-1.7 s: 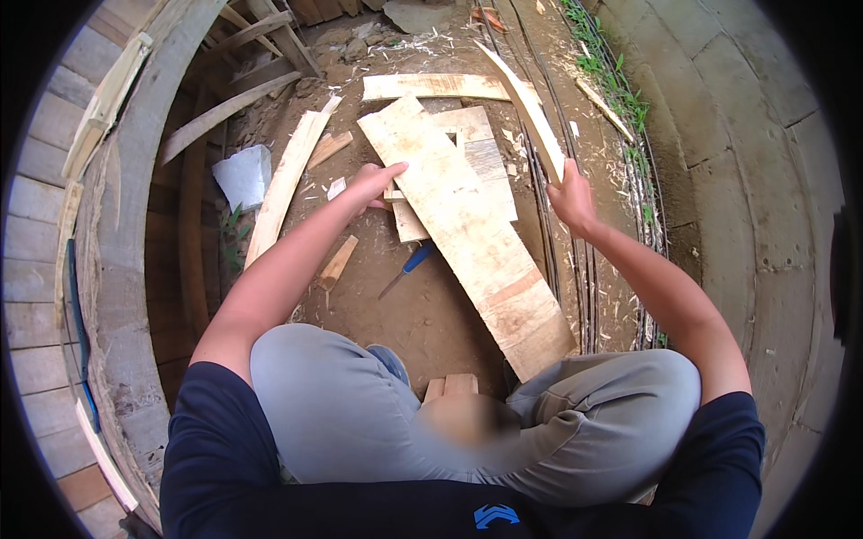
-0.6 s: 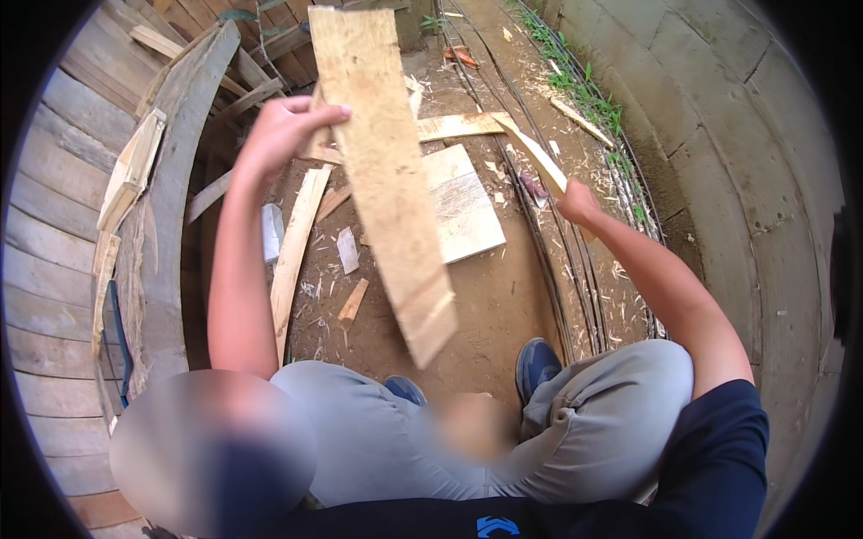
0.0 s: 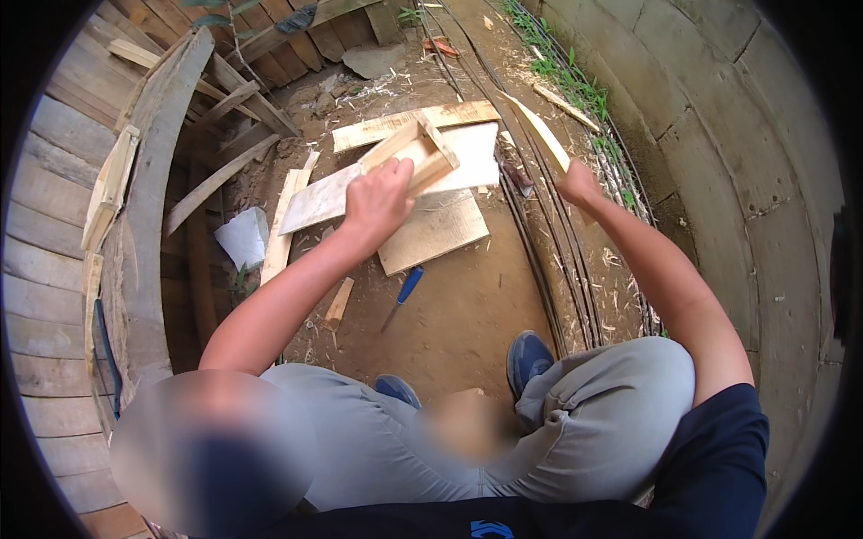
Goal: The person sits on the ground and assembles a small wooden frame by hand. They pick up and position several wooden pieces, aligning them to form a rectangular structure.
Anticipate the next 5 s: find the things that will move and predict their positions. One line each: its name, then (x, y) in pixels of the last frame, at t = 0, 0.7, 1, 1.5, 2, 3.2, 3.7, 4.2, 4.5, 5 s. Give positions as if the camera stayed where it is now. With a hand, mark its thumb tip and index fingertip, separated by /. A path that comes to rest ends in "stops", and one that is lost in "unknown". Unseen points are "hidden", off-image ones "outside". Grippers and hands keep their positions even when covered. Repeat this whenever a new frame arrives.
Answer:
long thin plywood sheet: (405, 172) (399, 211) (399, 211) (399, 211) (396, 209) (424, 127) (317, 118) (289, 135) (264, 123) (291, 138)
small square wooden frame: (409, 155) (429, 217) (429, 217) (431, 216) (428, 218) (385, 130) (284, 106) (246, 124) (222, 124) (189, 112)
long narrow wooden stick: (545, 137) (537, 137) (472, 163) (494, 166) (474, 178) (526, 139) (468, 157) (450, 182) (463, 195) (469, 203)
left hand: (407, 193)/(397, 180) (369, 202)/(366, 199) (374, 210)/(367, 213) (399, 217)/(389, 225) (397, 217)/(389, 226) (371, 157)/(369, 137) (270, 97)/(285, 91) (266, 123)/(240, 104) (230, 98)/(204, 95) (171, 47)/(182, 45)
right hand: (566, 182)/(571, 173) (563, 185)/(567, 175) (538, 199)/(538, 185) (550, 203)/(550, 189) (538, 205)/(537, 191) (554, 187)/(562, 177) (507, 204)/(518, 191) (485, 220)/(494, 206) (462, 192)/(473, 159) (346, 141)/(332, 97)

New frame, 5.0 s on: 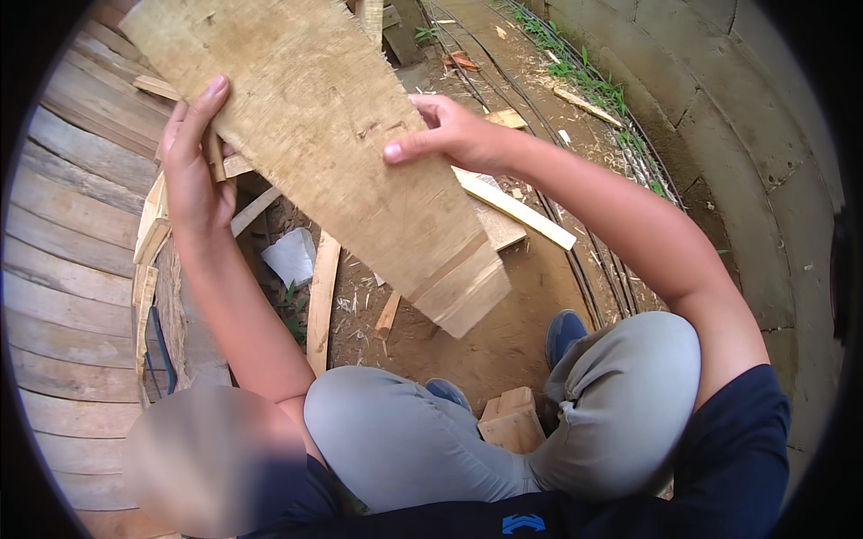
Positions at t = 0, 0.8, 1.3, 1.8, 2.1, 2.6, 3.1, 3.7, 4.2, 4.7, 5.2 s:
long thin plywood sheet: (340, 155) (481, 236) (467, 226) (478, 234) (489, 248) (492, 246) (494, 243) (475, 241) (481, 239) (482, 231) (505, 259)
small square wooden frame: (249, 135) (411, 223) (404, 219) (419, 234) (431, 241) (435, 238) (440, 238) (442, 246) (441, 241) (438, 232) (427, 231)
long narrow wooden stick: (502, 201) (502, 201) (502, 201) (502, 201) (487, 194) (494, 192) (473, 167) (477, 183) stops
left hand: (224, 81)/(231, 79) (393, 204)/(402, 217) (395, 205)/(400, 206) (413, 225)/(411, 236) (424, 246)/(417, 252) (428, 242)/(415, 248) (437, 242)/(424, 259) (440, 240)/(432, 259) (441, 239)/(431, 257) (407, 225)/(413, 239) (406, 203)/(404, 188)
right hand: (388, 153)/(371, 118) (465, 217)/(470, 206) (457, 191)/(450, 177) (471, 205)/(463, 191) (483, 200)/(478, 188) (504, 203)/(514, 194) (486, 174)/(486, 169) (483, 255)/(478, 212) (484, 258)/(481, 213) (523, 267)/(490, 239) (515, 229)/(496, 212)

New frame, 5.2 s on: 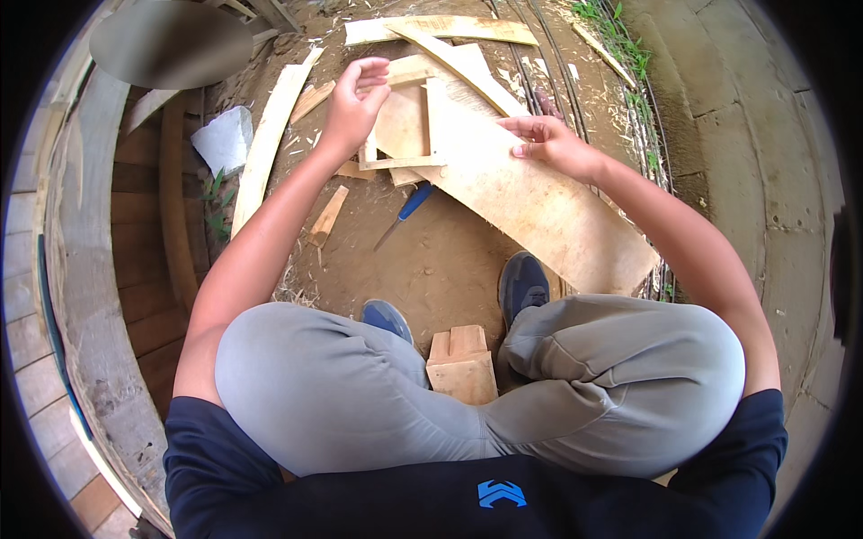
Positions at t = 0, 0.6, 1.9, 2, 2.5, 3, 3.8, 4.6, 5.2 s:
long thin plywood sheet: (506, 182) (472, 141) stops
small square wooden frame: (402, 124) (409, 121) (425, 112) stops
long narrow wooden stick: (485, 86) (491, 89) (483, 48) (488, 51) (490, 64) (483, 68) (493, 66) (529, 181) (628, 80)
left hand: (383, 84)/(385, 65) (430, 159)/(437, 130) (446, 150)/(460, 135) (448, 153)/(458, 135) (415, 118)/(417, 96) (394, 124)/(376, 109) (511, 111)/(499, 93) (406, 90)/(399, 77) (375, 127)/(384, 115)
right hand: (514, 148)/(494, 122) (512, 114)/(522, 93) (515, 80)/(523, 68) (516, 81)/(526, 67) (500, 99)/(512, 94) (500, 110)/(517, 96) (491, 164)/(509, 117) (563, 240)/(570, 205) (602, 191)/(613, 168)

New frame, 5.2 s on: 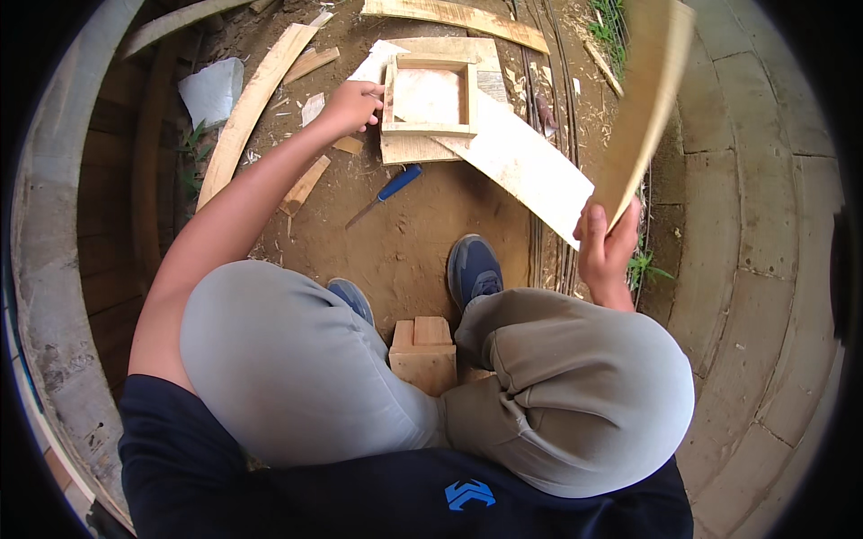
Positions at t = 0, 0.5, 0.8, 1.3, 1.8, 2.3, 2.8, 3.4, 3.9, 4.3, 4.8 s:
long narrow wooden stick: (645, 108) (529, 136) (509, 182) (624, 46) (512, 128) (475, 86) (455, 131) (582, 52) (544, 119) (516, 156) (545, 138)
left hand: (372, 101)/(382, 91) (356, 97)/(373, 88) (386, 103)/(380, 99) (386, 116)/(375, 111) (392, 112)/(379, 111) (380, 105)/(382, 110) (322, 75)/(327, 79) (395, 131)/(378, 119) (402, 112)/(381, 95) (400, 117)/(380, 97) (402, 109)/(386, 89)
right hand: (593, 204)/(606, 185) (541, 212)/(557, 214) (520, 228)/(539, 229) (599, 68)/(597, 83) (506, 138)/(527, 150) (477, 103)/(500, 116) (448, 132)/(475, 138) (570, 98)/(571, 119) (544, 144)/(554, 160) (512, 165)/(518, 170) (544, 175)/(552, 183)

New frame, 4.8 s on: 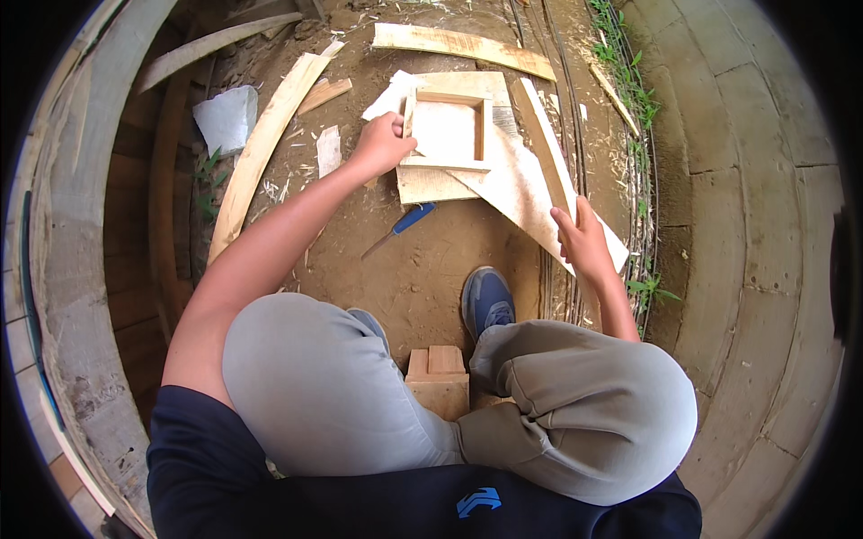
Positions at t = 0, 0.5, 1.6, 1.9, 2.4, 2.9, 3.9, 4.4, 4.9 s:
small square wooden frame: (446, 131) (446, 129) (449, 129) (446, 133) (439, 134) (440, 134) (461, 116) (448, 128) (445, 129)
long narrow wooden stick: (556, 172) (523, 221) (518, 82) (501, 144) (516, 150) (504, 153) (537, 137) (520, 123) (543, 135)
left hand: (417, 144)/(401, 122) (416, 145)/(398, 130) (414, 140)/(387, 151) (412, 136)/(374, 129) (395, 118)/(372, 127) (397, 118)/(376, 129) (401, 85)/(385, 82) (386, 106)/(373, 106) (413, 125)/(395, 112)
right hand: (555, 209)/(563, 216) (541, 267)/(557, 259) (514, 114)/(531, 117) (497, 160)/(519, 171) (493, 154)/(514, 163) (491, 169)/(510, 171) (538, 156)/(554, 169) (522, 150)/(542, 162) (535, 145)/(549, 162)

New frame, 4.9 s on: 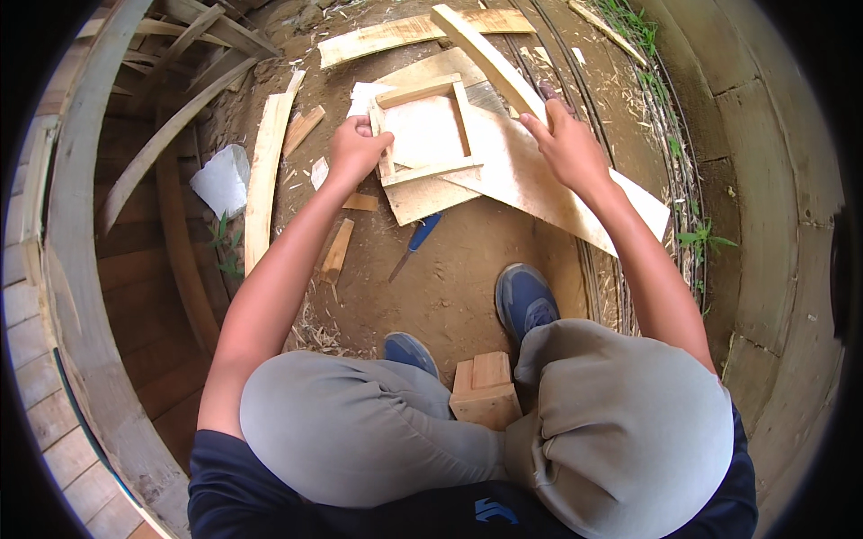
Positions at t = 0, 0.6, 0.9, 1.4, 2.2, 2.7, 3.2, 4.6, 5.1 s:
long thin plywood sheet: (507, 156) (507, 156) (508, 158) (492, 172) (488, 145) (667, 130) (625, 165) hidden (230, 223)
small square wooden frame: (426, 129) (422, 135) (421, 136) (409, 147) (308, 92) (333, 106) (383, 152) (474, 221) (477, 241)
long narrow wooden stick: (529, 105) (529, 106) (515, 89) (485, 79) stops
left hand: (392, 135)/(372, 127) (388, 139)/(376, 127) (385, 136)/(371, 120) (373, 145)/(365, 128) (272, 114)/(280, 112) (291, 123)/(298, 120) (345, 148)/(345, 134) (447, 198)/(440, 196) (444, 218)/(439, 187)
right hand: (526, 118)/(551, 131) (529, 121)/(555, 135) (509, 100)/(535, 102) (501, 145)/(499, 102) (546, 214)/(540, 131) (643, 166)/(683, 136) (641, 142)/(667, 132) unknown

